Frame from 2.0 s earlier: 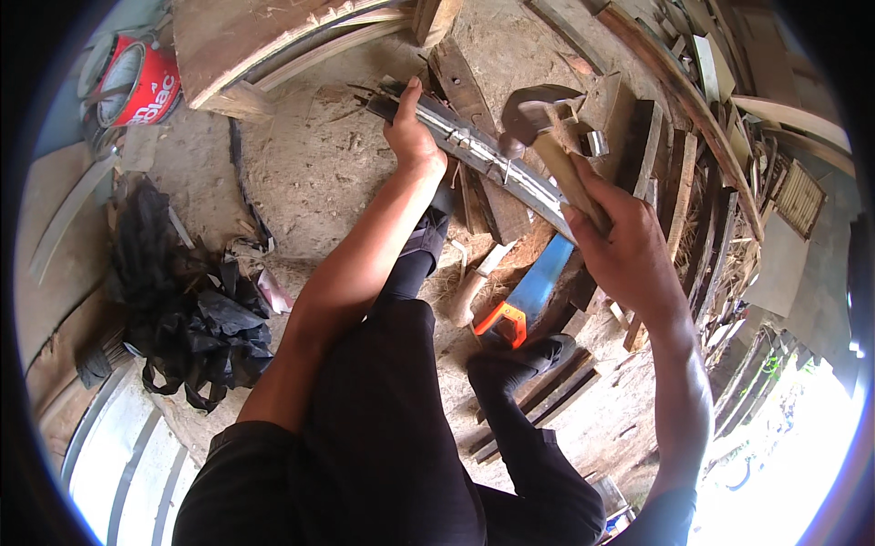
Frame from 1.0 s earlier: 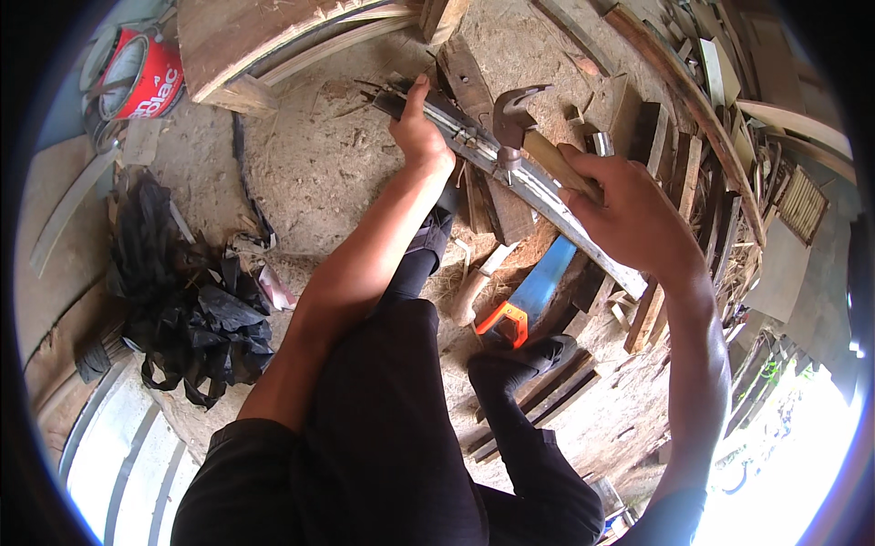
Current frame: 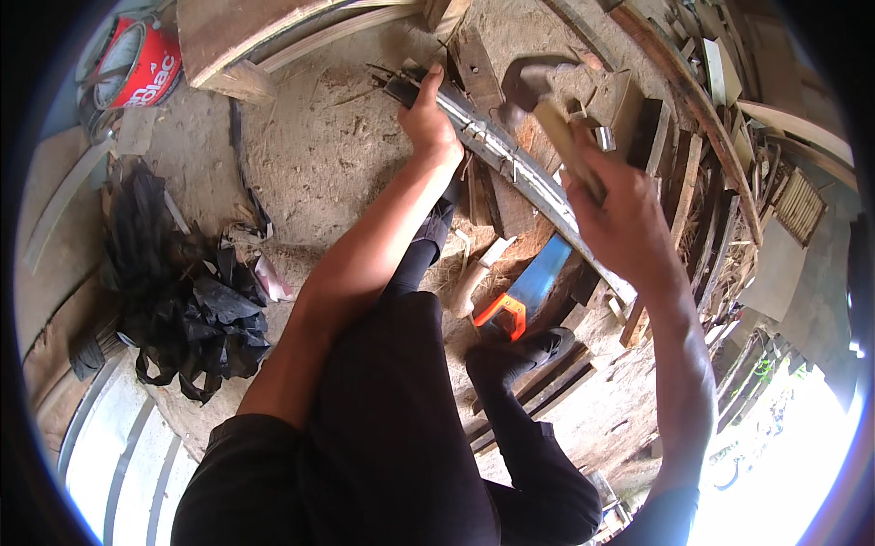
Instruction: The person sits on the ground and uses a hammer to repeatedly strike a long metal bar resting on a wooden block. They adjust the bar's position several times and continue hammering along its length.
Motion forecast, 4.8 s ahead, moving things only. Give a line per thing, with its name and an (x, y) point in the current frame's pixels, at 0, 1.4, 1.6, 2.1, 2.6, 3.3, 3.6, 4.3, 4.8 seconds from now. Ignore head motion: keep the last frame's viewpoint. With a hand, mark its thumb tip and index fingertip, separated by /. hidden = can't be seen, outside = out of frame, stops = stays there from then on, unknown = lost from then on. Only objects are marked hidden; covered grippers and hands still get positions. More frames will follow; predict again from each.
claw hammer with wooden handle: (555, 127) (544, 212) (556, 220) (556, 210) (572, 231) (535, 257) (527, 256) (525, 248) (540, 249)
long curved gray bar with white stripe: (520, 171) (520, 177) (524, 177) (522, 176) (538, 183) stops
left hand: (437, 71)/(435, 74) (425, 71)/(426, 82) (431, 71)/(426, 81) (419, 69)/(425, 78) (409, 150)/(401, 143) (488, 176)/(494, 166) (491, 183)/(485, 164) (518, 200)/(501, 196) (451, 214)/(459, 208)
right hand: (575, 184)/(567, 149) (534, 247)/(562, 205) (537, 246)/(572, 208) (530, 250)/(561, 209) (561, 263)/(546, 254) (513, 284)/(544, 257) (504, 279)/(541, 253) (497, 274)/(543, 249) (541, 284)/(542, 244)

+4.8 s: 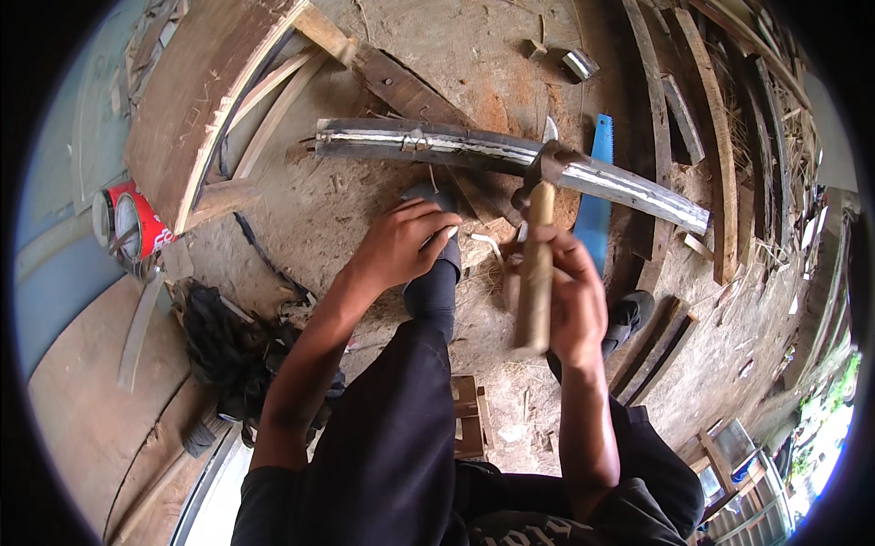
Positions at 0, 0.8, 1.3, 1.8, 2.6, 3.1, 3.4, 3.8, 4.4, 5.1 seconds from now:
claw hammer with wooden handle: (539, 229) (592, 164) (537, 173) (523, 157) (564, 162) (525, 144) (557, 226) (539, 292) (510, 292) (490, 306)
left hand: (448, 225)/(456, 216) (465, 177)/(466, 115) (460, 167)/(465, 120) (459, 162)/(464, 120) (463, 164)/(463, 121) (461, 163)/(463, 118) (456, 147)/(461, 120) (444, 121)/(438, 110) (457, 196)/(465, 168) (465, 152)/(459, 146)
right hand: (553, 269)/(541, 222) (575, 143)/(560, 155) (528, 144)/(516, 170) (570, 103)/(541, 141) (593, 117)/(557, 145) (515, 119)/(505, 156) (547, 204)/(544, 219) (532, 281)/(530, 285) (489, 298)/(497, 289) (476, 317)/(483, 287)

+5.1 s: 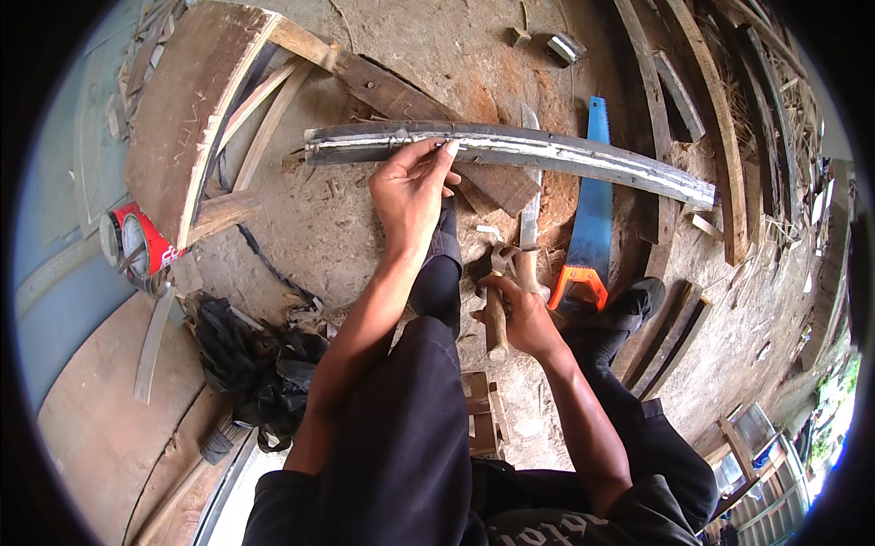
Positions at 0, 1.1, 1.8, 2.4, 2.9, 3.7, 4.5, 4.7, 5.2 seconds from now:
claw hammer with wooden handle: (494, 300) (554, 297) (433, 112) (425, 135) (421, 139) (424, 133) (414, 134) (399, 131) (383, 121)
long curved gray bar with white stripe: (514, 146) (514, 146) (514, 146) (494, 141) (496, 143) (488, 146) (435, 172) (464, 151) (463, 144)
left hand: (452, 147)/(446, 141) (474, 150)/(471, 153) (479, 152)/(478, 159) (480, 150)/(483, 159) (483, 149)/(485, 159) (486, 148)/(495, 172) (332, 151)/(319, 154) (350, 106)/(319, 112) (354, 103)/(341, 114)
right hand: (480, 312)/(485, 281) (546, 325)/(550, 273) (474, 145)/(461, 110) (474, 166)/(451, 130) (462, 172)/(451, 135) (457, 155)/(450, 122) (459, 152)/(416, 116) (432, 128)/(398, 118) (431, 128)/(392, 117)

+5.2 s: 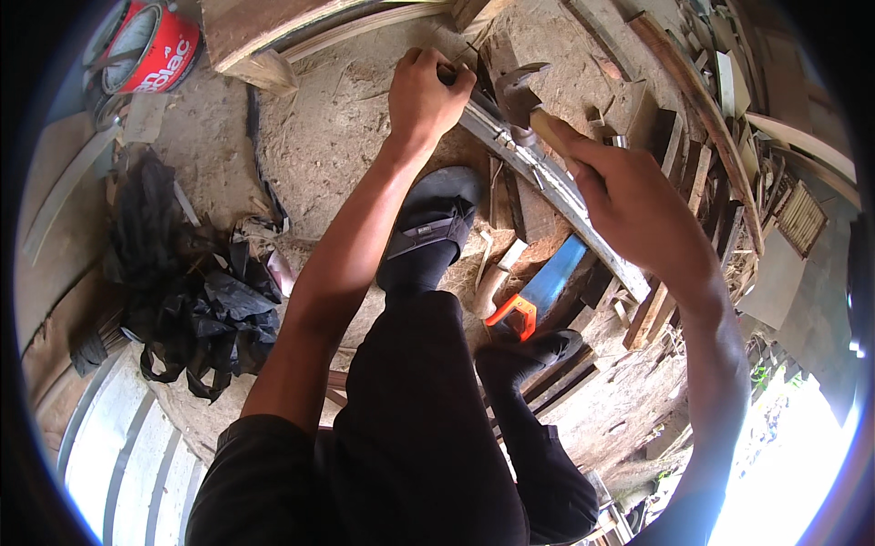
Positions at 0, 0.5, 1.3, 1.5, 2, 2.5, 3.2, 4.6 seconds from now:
claw hammer with wooden handle: (548, 130) (562, 173) (581, 202) (597, 206) (551, 228) (587, 240) stops
long curved gray bar with white stripe: (545, 175) (547, 186) (549, 183) (548, 178) (555, 183) (562, 193) stops
left hand: (468, 72)/(446, 70) (472, 78)/(453, 74) (473, 75)/(452, 72) (475, 82)/(450, 68) (491, 105)/(473, 88) (526, 199)/(543, 173) (514, 178)/(527, 166) (521, 169)/(541, 150)
right hand: (585, 168)/(553, 132) (597, 200)/(566, 166) (609, 230)/(593, 197) (606, 247)/(609, 224) (541, 262)/(576, 239) (564, 262)/(590, 249) stops

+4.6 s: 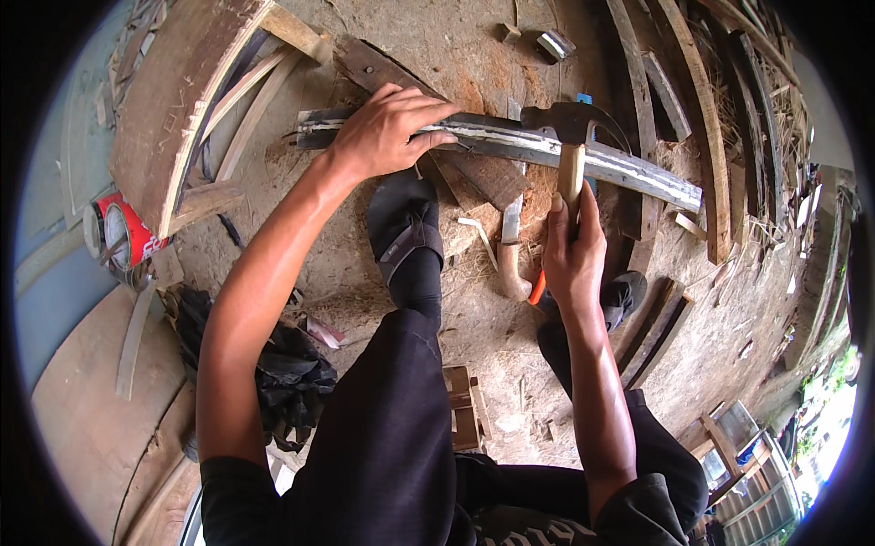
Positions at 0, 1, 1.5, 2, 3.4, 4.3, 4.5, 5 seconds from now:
claw hammer with wooden handle: (571, 167) (573, 167) (557, 157) (554, 157) (546, 164) (579, 193) (541, 238) (503, 193)
long curved gray bar with white stripe: (506, 138) (505, 140) (505, 141) (507, 141) (517, 151) (498, 140) (501, 141) (486, 140)
small metal nail: (440, 128) (459, 144) (456, 155) (460, 156) hidden (473, 92) stops
left hand: (448, 141)/(457, 107) (449, 158)/(448, 130) (453, 163)/(444, 138) (451, 159)/(440, 150) (499, 162)/(480, 162) (440, 162)/(435, 104) (445, 163)/(438, 110) (440, 160)/(438, 112)
right hand: (557, 205)/(576, 180) (559, 202)/(572, 182) (542, 195)/(569, 170) (539, 192)/(565, 167) (531, 195)/(560, 169) (550, 331)/(583, 194) (495, 273)/(528, 230) (517, 158)/(514, 179)

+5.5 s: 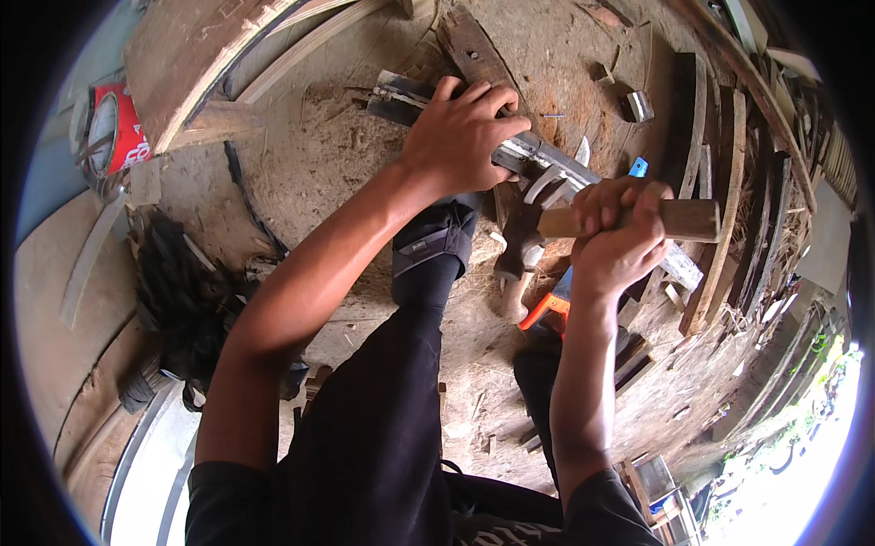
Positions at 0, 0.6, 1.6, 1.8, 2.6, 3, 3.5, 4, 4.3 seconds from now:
claw hammer with wooden handle: (588, 221) (606, 185) (613, 177) (625, 199) (648, 217) (646, 236) (616, 325) (604, 334) (601, 335)
left hand: (506, 170)/(522, 127) (499, 168)/(523, 130) (510, 173)/(519, 126) (511, 174)/(523, 125) (507, 172)/(518, 124) (519, 171)/(545, 130) (539, 245)/(548, 251) (513, 257)/(520, 269) (508, 260)/(516, 270)
right hand: (650, 180)/(631, 200) (640, 105)/(627, 144) (601, 88)/(606, 139) (581, 159)/(591, 187) (640, 186)/(638, 209) (672, 234)/(667, 246) (639, 439)/(636, 405) (623, 441)/(621, 413) (606, 446)/(611, 418)

